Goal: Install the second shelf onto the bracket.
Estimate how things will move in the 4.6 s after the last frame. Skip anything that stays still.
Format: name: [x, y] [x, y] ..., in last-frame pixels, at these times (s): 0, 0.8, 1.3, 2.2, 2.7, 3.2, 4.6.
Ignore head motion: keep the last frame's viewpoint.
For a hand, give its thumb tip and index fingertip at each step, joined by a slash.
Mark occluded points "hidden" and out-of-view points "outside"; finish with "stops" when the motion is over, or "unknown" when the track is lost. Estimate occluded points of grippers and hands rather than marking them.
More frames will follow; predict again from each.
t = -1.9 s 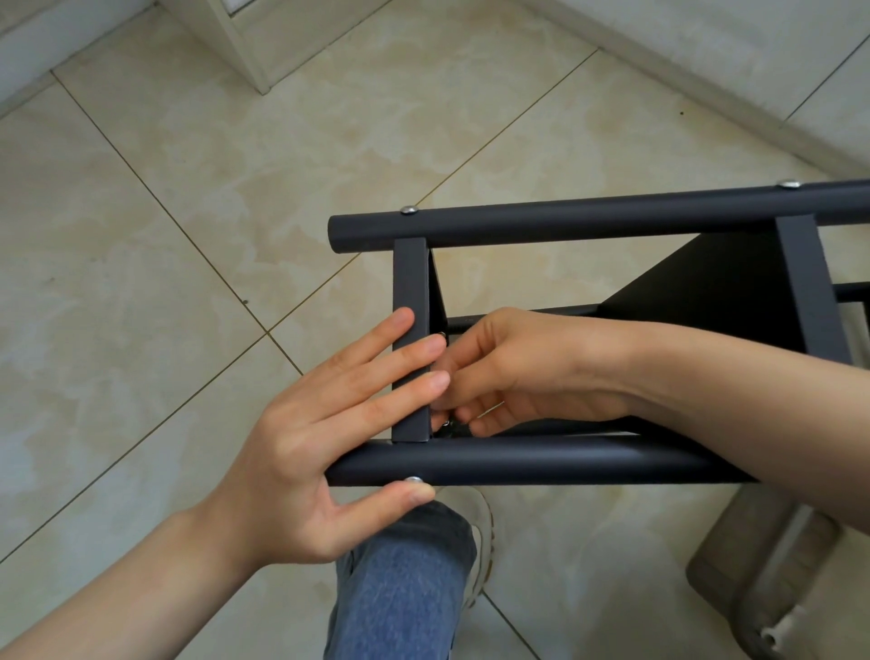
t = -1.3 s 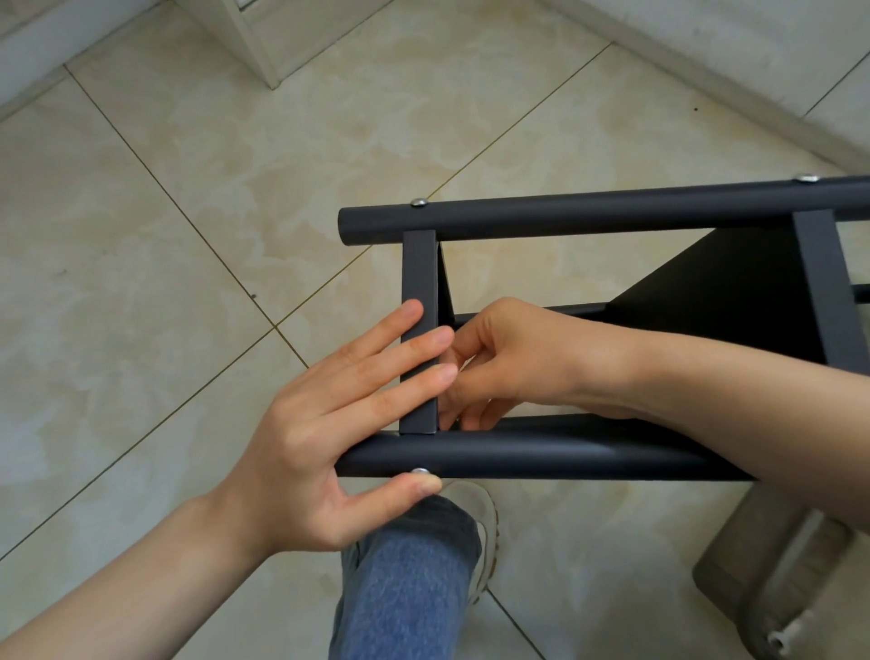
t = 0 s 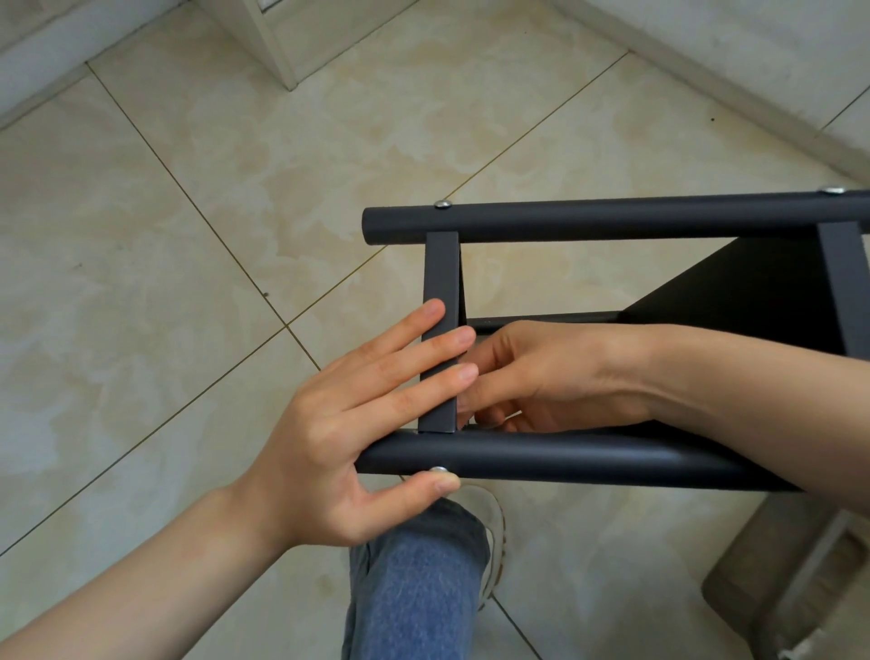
right hand: [440, 412]/[434, 424] [435, 413]/[460, 436] [438, 417]/[452, 436] stops

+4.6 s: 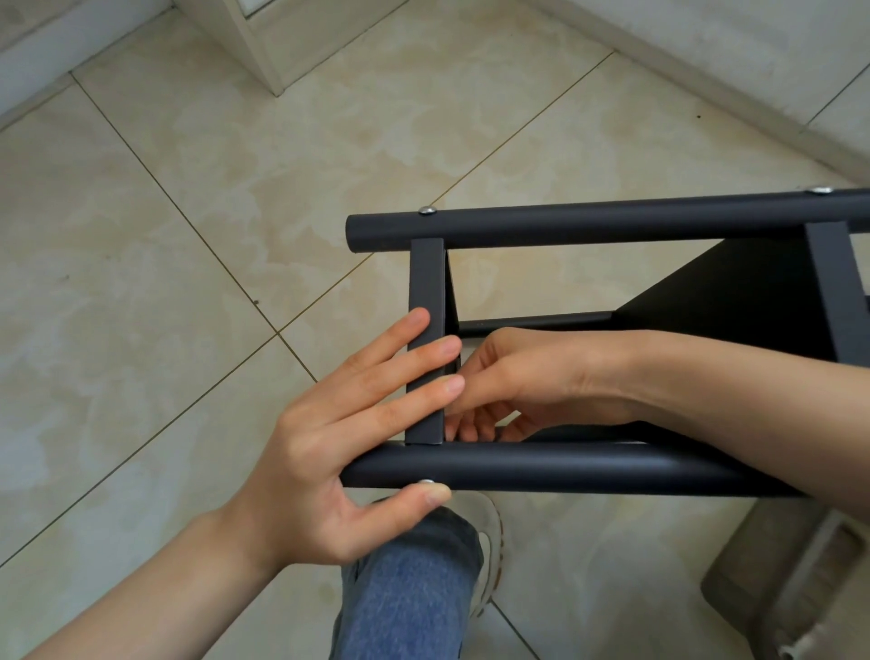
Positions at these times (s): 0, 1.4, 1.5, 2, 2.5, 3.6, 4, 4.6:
black three-tier shelf rack: [731, 302] [729, 301] [730, 300] [728, 297] [727, 294] [727, 283] [737, 255] [755, 298]
left hand: [454, 441]/[445, 355] [455, 445]/[448, 367] [456, 444]/[449, 366] [453, 443]/[449, 359] [456, 432]/[449, 355] [449, 426]/[448, 342] [449, 432]/[442, 327] [413, 434]/[418, 354]
right hand: [421, 418]/[442, 447] [432, 432]/[449, 441] [432, 429]/[458, 443] [430, 423]/[446, 441] [430, 418]/[445, 439] [428, 402]/[425, 427] [479, 395]/[452, 411] [577, 432]/[535, 402]

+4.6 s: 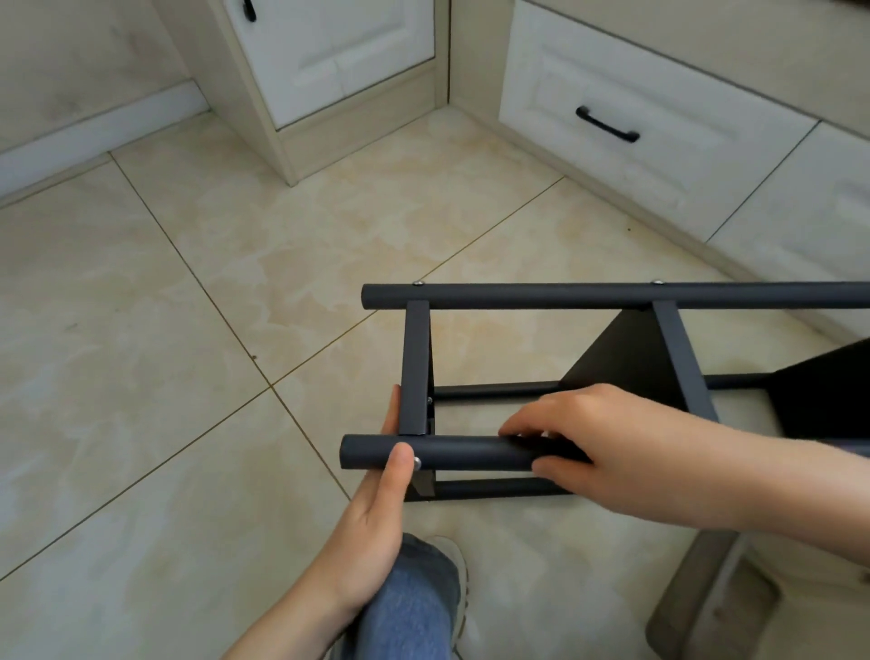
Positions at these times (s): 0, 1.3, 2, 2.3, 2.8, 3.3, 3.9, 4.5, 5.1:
black three-tier shelf rack: [632, 365] [725, 338] [718, 142] [802, 114] outside outside outside outside outside
left hand: [403, 452]/[406, 399] [561, 220]/[479, 128] unknown
right hand: [522, 458]/[493, 437] [715, 309]/[682, 223] outside outside unknown

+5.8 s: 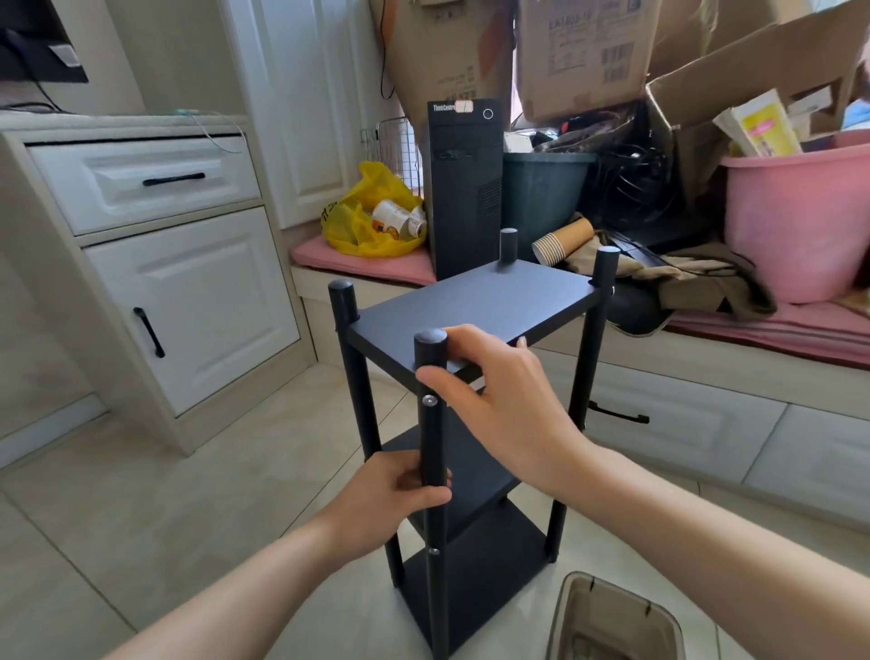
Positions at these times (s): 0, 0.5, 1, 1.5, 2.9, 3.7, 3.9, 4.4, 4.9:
black three-tier shelf rack: [465, 469] [504, 446] [515, 442] [530, 445] [534, 459] [537, 457] [531, 448] stops
left hand: [447, 491]/[452, 484] [487, 421]/[495, 415] [509, 393]/[510, 383] [526, 389]/[524, 378] [527, 385]/[524, 384] [526, 383]/[524, 378] [519, 380]/[521, 374] [515, 382]/[514, 377] [510, 378]/[510, 373]
right hand: [422, 366]/[421, 346] [483, 269]/[489, 236] [518, 289]/[516, 255] [570, 496]/[565, 489] outside outside outside outside outside

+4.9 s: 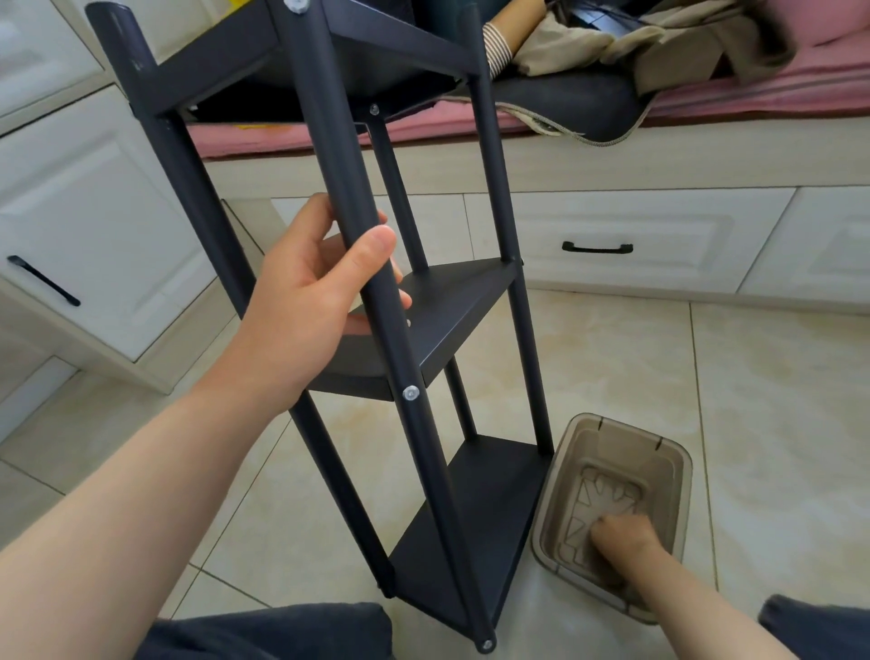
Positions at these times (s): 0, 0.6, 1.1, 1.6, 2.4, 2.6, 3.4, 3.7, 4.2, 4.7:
black three-tier shelf rack: [424, 320] [398, 325] [391, 349] [387, 346] [367, 362] [380, 366] [349, 389] [340, 391] [351, 391] [372, 392]
small silver wrench: hidden hidden [402, 283] [381, 175] [249, 113] [273, 106] [177, 111] [181, 118] [206, 118] [214, 116]
left hand: [382, 226]/[384, 219] [369, 238]/[374, 229] [370, 222]/[383, 214] [343, 230]/[360, 235] [266, 207]/[318, 266] [263, 216]/[321, 275] [213, 239]/[273, 299] [217, 227]/[272, 299] [226, 235]/[278, 299] [235, 236]/[278, 303]
right hand: [613, 535]/[603, 528] [556, 433]/[552, 428] [437, 295]/[459, 324] [417, 219]/[414, 248] [308, 162]/[299, 191] [330, 154]/[317, 181] [266, 153]/[258, 195] [251, 159]/[247, 190] [252, 159]/[256, 193] [291, 161]/[288, 207]

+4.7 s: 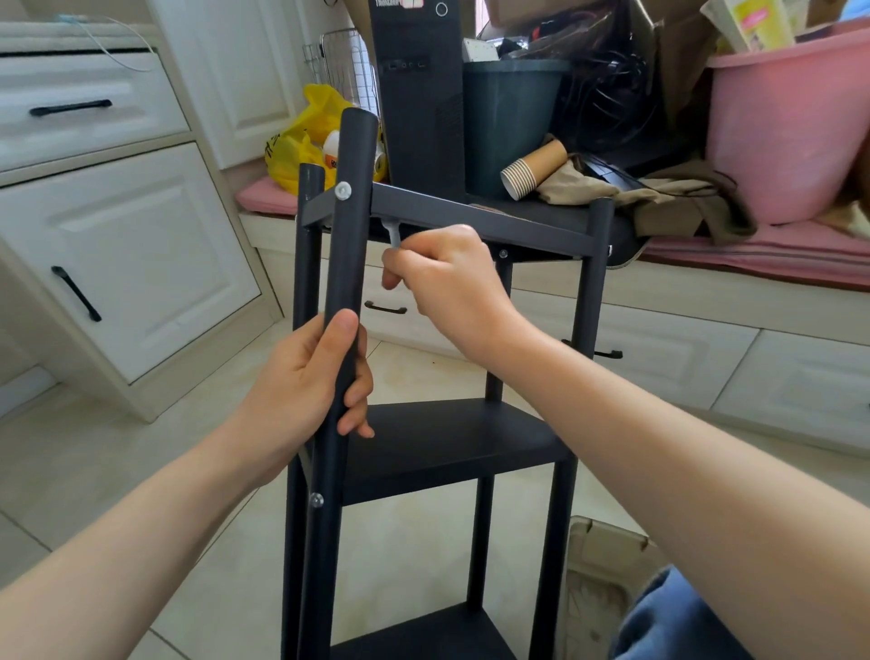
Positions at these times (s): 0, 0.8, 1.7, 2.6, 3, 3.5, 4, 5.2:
black three-tier shelf rack: [435, 446] [433, 449] [440, 448] [431, 445] [420, 445] [425, 441] [415, 434] [365, 410]
small silver wrench: [394, 237] [383, 226] [398, 236] [382, 227] [378, 226] [425, 290] [548, 305] [453, 236]
left hand: [357, 307]/[368, 361] [367, 308]/[375, 363] [378, 320]/[369, 357] [382, 311]/[381, 354] [374, 321]/[366, 356] [369, 331]/[342, 352] [330, 314]/[317, 336] [210, 308]/[213, 343]
right hand: [396, 255]/[390, 289] [382, 242]/[369, 271] [401, 253]/[395, 290] [380, 244]/[367, 267] [376, 243]/[364, 269] [424, 301]/[427, 326] [547, 318]/[541, 342] [427, 263]/[411, 275]

